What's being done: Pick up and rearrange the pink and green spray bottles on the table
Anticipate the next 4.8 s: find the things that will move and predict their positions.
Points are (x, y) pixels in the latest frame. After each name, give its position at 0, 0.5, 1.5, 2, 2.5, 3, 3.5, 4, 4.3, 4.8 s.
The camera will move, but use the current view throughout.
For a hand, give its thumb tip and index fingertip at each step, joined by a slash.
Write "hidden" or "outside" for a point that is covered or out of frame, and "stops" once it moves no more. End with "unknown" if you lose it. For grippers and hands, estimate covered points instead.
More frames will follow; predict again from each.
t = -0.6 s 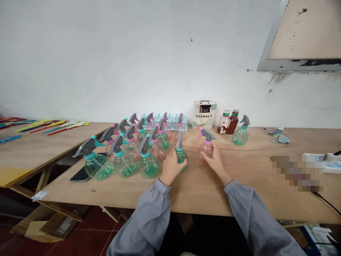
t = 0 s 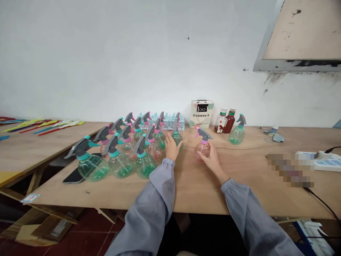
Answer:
pink spray bottle: (202, 149) (191, 153) (181, 162) (180, 163) (180, 167) (180, 168) (180, 167) (179, 165) (174, 153) (174, 153)
green spray bottle: (237, 132) (237, 132) (229, 138) (206, 152) (205, 153) stops
left hand: (182, 141)/(170, 132) (197, 149)/(190, 139) (186, 150)/(188, 143) (184, 150)/(185, 144) (179, 145)/(182, 146) (181, 143)/(182, 148) (179, 143)/(178, 150) (176, 145)/(178, 149) (180, 142)/(180, 140) (180, 145)/(178, 147)
right hand: (199, 151)/(206, 142) (190, 163)/(195, 150) (222, 139)/(235, 136) (202, 158)/(211, 148) (201, 159)/(210, 148) (201, 159)/(209, 148) (201, 159)/(209, 148) (201, 159)/(209, 148) (201, 159)/(209, 148) (203, 152)/(212, 139)

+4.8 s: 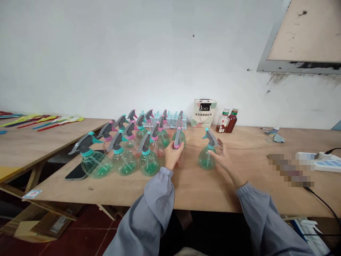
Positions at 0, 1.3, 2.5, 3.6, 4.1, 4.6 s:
green spray bottle: (208, 154) (206, 158) (203, 158) (238, 147) (238, 139) (238, 133)
left hand: (184, 144)/(181, 145) (185, 154)/(178, 146) stops
right hand: (206, 151)/(215, 138) (212, 143)/(211, 137) (209, 143)/(209, 137) (237, 149)/(248, 145) unknown

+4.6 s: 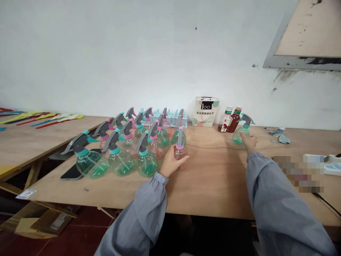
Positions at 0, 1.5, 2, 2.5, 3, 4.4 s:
green spray bottle: (181, 133) (178, 146) stops
pink spray bottle: (180, 151) (199, 166) (201, 167) (200, 170) (201, 169) (263, 155)
left hand: (187, 156)/(180, 147) (184, 153)/(175, 141) stops
right hand: (239, 132)/(251, 134) (203, 144)/(201, 142) (206, 147)/(204, 146) (205, 150)/(202, 148) (205, 147)/(201, 144) (249, 155)/(271, 150)

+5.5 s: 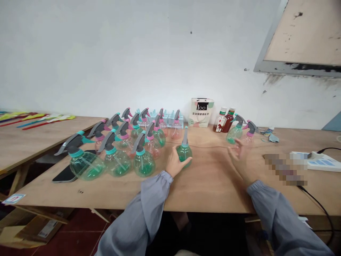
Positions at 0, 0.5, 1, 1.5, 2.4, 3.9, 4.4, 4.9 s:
green spray bottle: (184, 150) (202, 159) (202, 158) (198, 161) (196, 161) (251, 160) (261, 156) (261, 155)
pink spray bottle: (176, 127) (176, 127) (176, 126) (176, 146) (172, 147) stops
left hand: (191, 157)/(180, 146) (186, 142)/(181, 133) (181, 129)/(174, 123) (183, 150)/(174, 144) (179, 153)/(172, 144) stops
right hand: (226, 148)/(235, 139) (201, 142)/(201, 134) (200, 142)/(200, 135) (199, 140)/(195, 138) (200, 142)/(198, 138) (255, 141)/(257, 141) (262, 138)/(265, 138) (266, 136)/(276, 133)

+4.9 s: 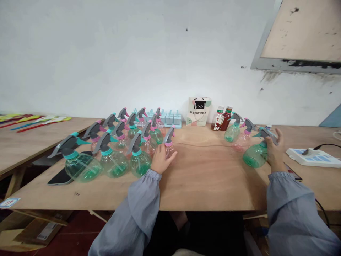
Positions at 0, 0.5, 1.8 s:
pink spray bottle: (168, 146) (179, 149) (194, 164)
green spray bottle: (140, 160) (140, 160) (172, 149)
left hand: (175, 152)/(168, 144) (181, 157)/(176, 144) (179, 150)/(171, 142)
right hand: (262, 134)/(272, 130) (211, 146)/(214, 138) (197, 144)/(194, 138)

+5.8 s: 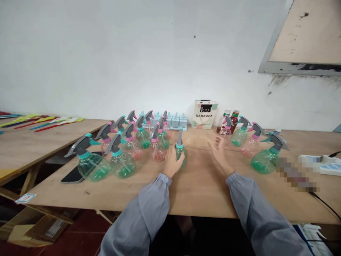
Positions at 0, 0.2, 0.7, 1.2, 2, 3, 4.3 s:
green spray bottle: (180, 151) (187, 155) (195, 162) (201, 166) (198, 170) (197, 165) (234, 149)
pink spray bottle: (157, 147) (157, 147) (157, 147) (161, 146) (171, 148) stops
left hand: (183, 153)/(178, 144) (190, 159)/(183, 147) (191, 163)/(190, 156) (167, 148)/(158, 143) (176, 152)/(168, 144) stops

